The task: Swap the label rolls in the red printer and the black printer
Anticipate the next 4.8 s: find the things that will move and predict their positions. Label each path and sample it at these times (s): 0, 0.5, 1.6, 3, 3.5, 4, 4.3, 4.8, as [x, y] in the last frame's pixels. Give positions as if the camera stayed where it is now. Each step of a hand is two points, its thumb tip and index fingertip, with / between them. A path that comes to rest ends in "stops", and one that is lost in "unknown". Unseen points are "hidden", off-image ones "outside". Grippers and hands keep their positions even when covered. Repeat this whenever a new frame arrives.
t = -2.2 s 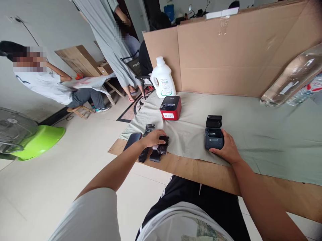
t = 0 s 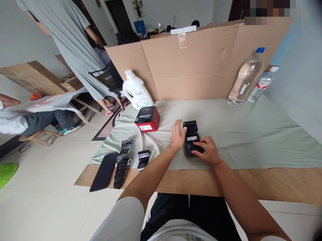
black portable printer: [192, 143] [193, 145] [194, 144] [240, 122] stops
red printer with black lid: [147, 119] [147, 119] [147, 119] [147, 119] [164, 118] [196, 134] stops
left hand: [186, 128]/[184, 122] [186, 141]/[186, 135] [182, 138]/[183, 135] [132, 118]/[131, 116] [155, 119]/[155, 114] [187, 138]/[186, 131] [183, 133]/[184, 124] [184, 137]/[188, 127]
right hand: [192, 151]/[194, 144] [195, 147]/[198, 137] [188, 153]/[196, 138] [164, 124]/[168, 114] [165, 130]/[170, 120] [197, 147]/[205, 136] [193, 147]/[196, 135] [194, 147]/[194, 140]

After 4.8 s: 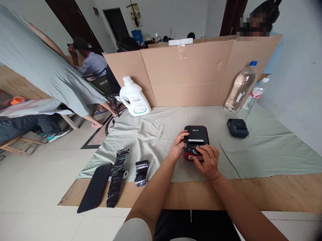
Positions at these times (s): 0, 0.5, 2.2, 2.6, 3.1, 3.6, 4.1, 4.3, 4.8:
long black label roll: [121, 157] [121, 157] [121, 158] [120, 162] [199, 148] [196, 144] [195, 145] [194, 145] [197, 145]
left hand: [185, 146]/[189, 135] [185, 145]/[182, 127] [123, 153]/[128, 147] [121, 160]/[126, 155] [196, 141]/[200, 137] [195, 142]/[196, 140] [197, 142]/[196, 138] [197, 142]/[196, 138] [193, 131]/[198, 133]
right hand: [195, 155]/[196, 149] [195, 157]/[197, 148] [207, 152]/[208, 141] [205, 152]/[209, 141] [199, 155]/[206, 144] [200, 155]/[199, 149] [202, 155]/[200, 148] [202, 153]/[200, 145] [205, 151]/[201, 151]

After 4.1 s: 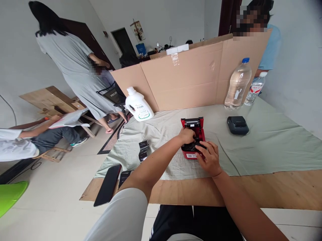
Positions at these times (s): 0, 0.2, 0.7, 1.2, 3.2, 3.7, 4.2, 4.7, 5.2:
black portable printer: [237, 125] [237, 125] [237, 125] [237, 125] [237, 125] [237, 125] [235, 127] [199, 145] [195, 151]
red printer with black lid: [193, 141] [193, 141] [193, 141] [193, 142] [156, 126] [154, 126] stops
left hand: [195, 141]/[195, 138] [195, 141]/[195, 138] [190, 131]/[195, 133] [184, 135]/[188, 127] [150, 125]/[152, 123] [147, 128]/[140, 125] [196, 158]/[196, 148] [192, 164]/[191, 149] [187, 161]/[188, 148]
right hand: [198, 153]/[196, 147] [198, 151]/[196, 143] [200, 149]/[197, 149] [196, 152]/[198, 149] [158, 131]/[160, 121] [182, 130]/[184, 121] [230, 129]/[242, 119] [196, 150]/[203, 136] [192, 162]/[194, 147]

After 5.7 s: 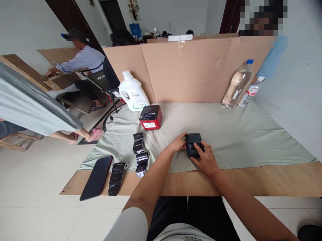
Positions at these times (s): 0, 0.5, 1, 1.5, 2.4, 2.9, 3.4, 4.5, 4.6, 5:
short black label roll with white end: hidden hidden hidden hidden hidden [196, 139] [157, 160] hidden hidden hidden
curled black label roll: [142, 164] [142, 164] [142, 164] [142, 164] [142, 164] [142, 164] [142, 164] [197, 143] [197, 143] [196, 141]
left hand: [187, 142]/[187, 133] [186, 143]/[189, 132] [187, 142]/[188, 133] [194, 137]/[191, 130] [195, 141]/[194, 141] [196, 139]/[195, 137] [158, 159]/[160, 155] [195, 140]/[197, 135] stops
right hand: [192, 156]/[194, 143] [192, 156]/[195, 144] [192, 156]/[196, 144] [191, 155]/[199, 140] [193, 154]/[198, 141] [192, 155]/[199, 140] [193, 155]/[200, 141] [196, 153]/[202, 140] [197, 152]/[200, 141] [200, 150]/[197, 145]

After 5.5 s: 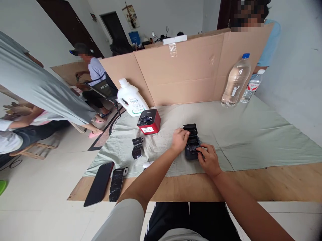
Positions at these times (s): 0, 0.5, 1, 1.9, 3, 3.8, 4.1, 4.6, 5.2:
black portable printer: [192, 146] [193, 147] [194, 147] [190, 145] [232, 119] stops
red printer with black lid: [149, 122] [149, 122] [149, 122] [149, 122] [149, 122] [159, 120] [186, 135] [190, 139] [191, 139]
left hand: [189, 132]/[190, 133] [184, 138]/[185, 134] [187, 143]/[190, 138] [180, 147]/[181, 140] [192, 153]/[192, 145] [148, 121]/[151, 118] [174, 136]/[173, 130] [177, 138]/[176, 132] [179, 144]/[183, 132]
right hand: [200, 152]/[196, 149] [197, 152]/[199, 146] [192, 156]/[197, 143] [183, 151]/[191, 138] [215, 124]/[225, 115] [161, 130]/[164, 119] [192, 145]/[192, 132] [196, 146]/[199, 133] [190, 152]/[190, 147]

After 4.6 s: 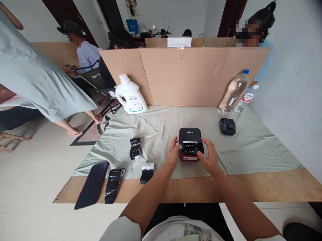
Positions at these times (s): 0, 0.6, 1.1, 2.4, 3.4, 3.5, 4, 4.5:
long black label roll: hidden hidden [190, 144] [165, 153] hidden hidden [127, 154] [127, 154]
wavy black label roll: [135, 148] [135, 148] [135, 148] [135, 148] [137, 148] [138, 149] [189, 154] [188, 146]
left hand: [179, 143]/[178, 136] [180, 148]/[184, 137] [181, 147]/[182, 129] [167, 147]/[169, 142] [139, 144]/[142, 137] [143, 144]/[145, 138] [193, 147]/[195, 142] [192, 143]/[193, 139]
right hand: [198, 152]/[201, 140] [190, 156]/[191, 152] [190, 156]/[191, 151] [200, 154]/[201, 145] [200, 153]/[201, 145] [200, 153]/[201, 145] [194, 155]/[202, 145] [194, 156]/[193, 150]

